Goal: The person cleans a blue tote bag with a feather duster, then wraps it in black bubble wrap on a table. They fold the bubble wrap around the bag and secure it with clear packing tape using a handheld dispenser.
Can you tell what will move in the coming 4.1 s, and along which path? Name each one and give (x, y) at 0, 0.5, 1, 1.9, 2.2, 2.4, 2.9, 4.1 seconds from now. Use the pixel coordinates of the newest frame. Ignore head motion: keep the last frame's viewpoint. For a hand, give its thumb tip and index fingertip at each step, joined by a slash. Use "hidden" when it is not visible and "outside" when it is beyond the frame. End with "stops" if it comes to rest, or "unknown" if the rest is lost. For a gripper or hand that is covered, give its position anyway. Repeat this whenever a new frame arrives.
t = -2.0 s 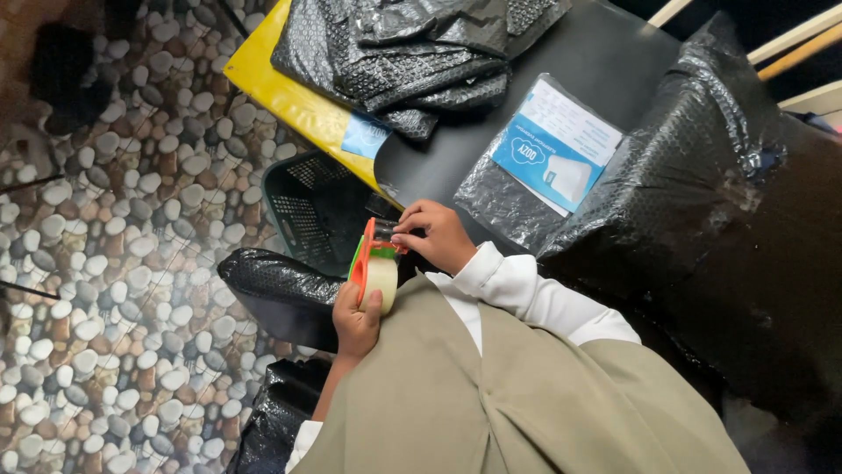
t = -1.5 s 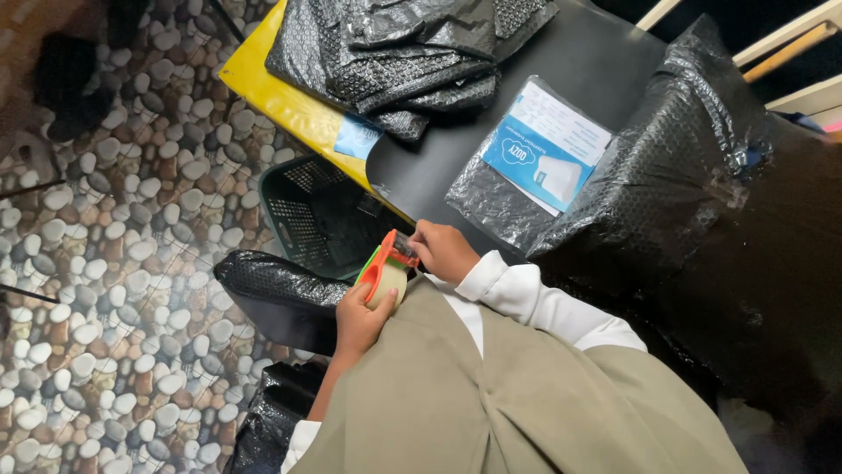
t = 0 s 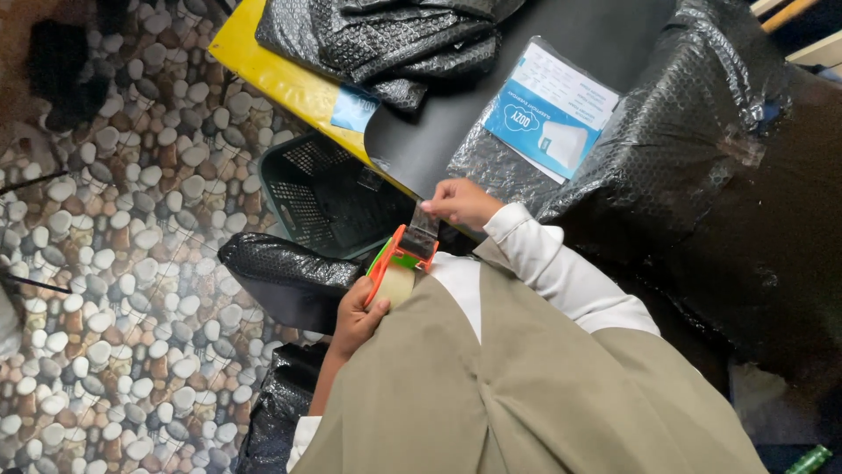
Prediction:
orange and green tape dispenser: (399, 270) (394, 274) (379, 275) (378, 260) (389, 254) (393, 251) (388, 252) (387, 257)
clear tape strip: (424, 221) (416, 240) (398, 205) (400, 194) stops
left hand: (392, 298)/(385, 306) (392, 311)/(379, 322) (371, 307)/(367, 319) (368, 291)/(370, 297) (380, 282)/(375, 291) (388, 277)/(375, 287) (390, 266)/(372, 282) (372, 283)/(357, 291)
right hand: (422, 206)/(434, 208) (411, 238)/(424, 242) (403, 189)/(415, 190) (390, 228)/(388, 206) (406, 226)/(411, 223) (415, 225)/(420, 224) (417, 229)/(422, 232) (433, 187)/(444, 185)

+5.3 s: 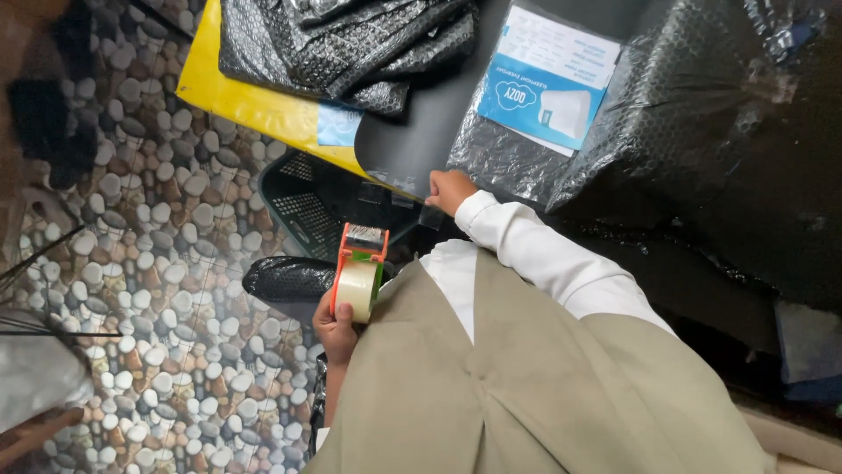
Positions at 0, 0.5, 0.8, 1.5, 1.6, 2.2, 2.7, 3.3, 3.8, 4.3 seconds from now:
orange and green tape dispenser: (359, 273) (389, 264) (418, 271) (455, 299) (458, 297) (473, 294) (488, 298) (485, 284) (495, 287) (496, 288)
clear tape strip: hidden hidden hidden hidden hidden (515, 271) (508, 249) (503, 227) (497, 237) (496, 239)
left hand: (346, 301)/(345, 287) (382, 295)/(375, 293) (425, 300)/(412, 308) (471, 321)/(451, 336) (480, 322)/(456, 336) (485, 315)/(470, 328) (489, 320)/(486, 331) (495, 310)/(477, 330) (502, 316)/(480, 334) (502, 316)/(482, 335)
right hand: (428, 201)/(437, 193) (424, 215)/(421, 193) (438, 241)/(442, 234) (474, 273)/(482, 269) (478, 272)/(487, 268) (517, 246)/(528, 242) (505, 226)/(514, 222) (501, 203)/(510, 201) (489, 240)/(493, 239) (488, 237)/(494, 236)

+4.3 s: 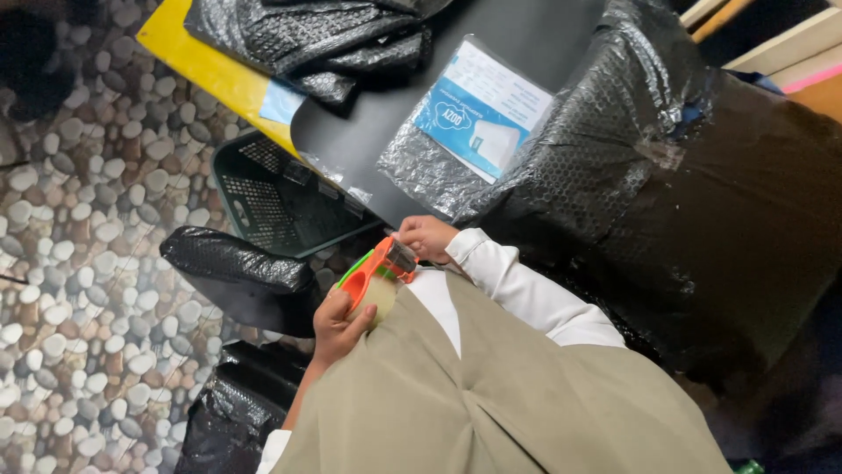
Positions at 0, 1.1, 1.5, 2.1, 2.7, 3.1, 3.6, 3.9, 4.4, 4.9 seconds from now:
orange and green tape dispenser: (376, 279) (359, 287) (323, 287) (342, 278) (351, 278) (352, 280) (362, 277) (366, 287) stops
clear tape strip: (399, 241) (391, 249) (377, 229) hidden hidden (379, 223) stops
clear tape strip: hidden hidden hidden hidden hidden hidden (404, 239) (412, 233) (405, 237) (394, 254)
left hand: (374, 308)/(351, 323) (368, 328)/(348, 340) (323, 319)/(316, 336) (342, 307)/(335, 314) (355, 297)/(339, 315) (364, 302)/(341, 315) (369, 297)/(346, 309) (350, 309)/(342, 323) (357, 310)/(351, 323) (355, 318)/(347, 333)
right hand: (395, 239)/(400, 239) (385, 243)/(398, 243) (375, 218)/(386, 216) (350, 241)/(347, 216) (368, 243)/(374, 243) (370, 252)/(379, 247) (414, 219)/(426, 217) (425, 209)/(439, 204) (413, 212)/(426, 212) (386, 235)/(395, 234)

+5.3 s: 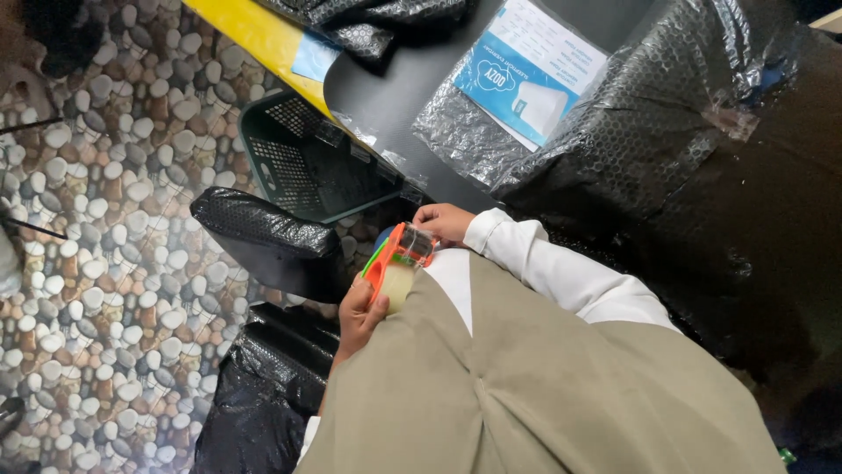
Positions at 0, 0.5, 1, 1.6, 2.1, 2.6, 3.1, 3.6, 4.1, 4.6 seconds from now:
orange and green tape dispenser: (396, 267) (378, 266) (383, 259) (383, 258) (326, 272) (331, 272) (343, 287) (328, 257) (326, 244) (396, 126)
clear tape strip: (424, 229) (431, 216) (440, 207) stops
clear tape strip: hidden hidden hidden hidden hidden (384, 245) (398, 259) (440, 238) (459, 229) (462, 234)
left hand: (387, 297)/(376, 313) (362, 293)/(368, 288) (364, 285)/(373, 280) (378, 283)/(364, 291) (314, 282)/(302, 299) (311, 297)/(291, 296) (318, 306)/(294, 310) (299, 281)/(298, 271) (298, 259)/(295, 271) (387, 146)/(356, 154)
right hand: (413, 227)/(416, 227) (435, 205)/(444, 205) (426, 203)/(427, 193) (404, 228)/(407, 227) (342, 248)/(351, 246) (389, 231)/(401, 230) (390, 247)/(395, 252) (446, 228)/(455, 228) (452, 225)/(474, 213) (486, 277)/(495, 275)

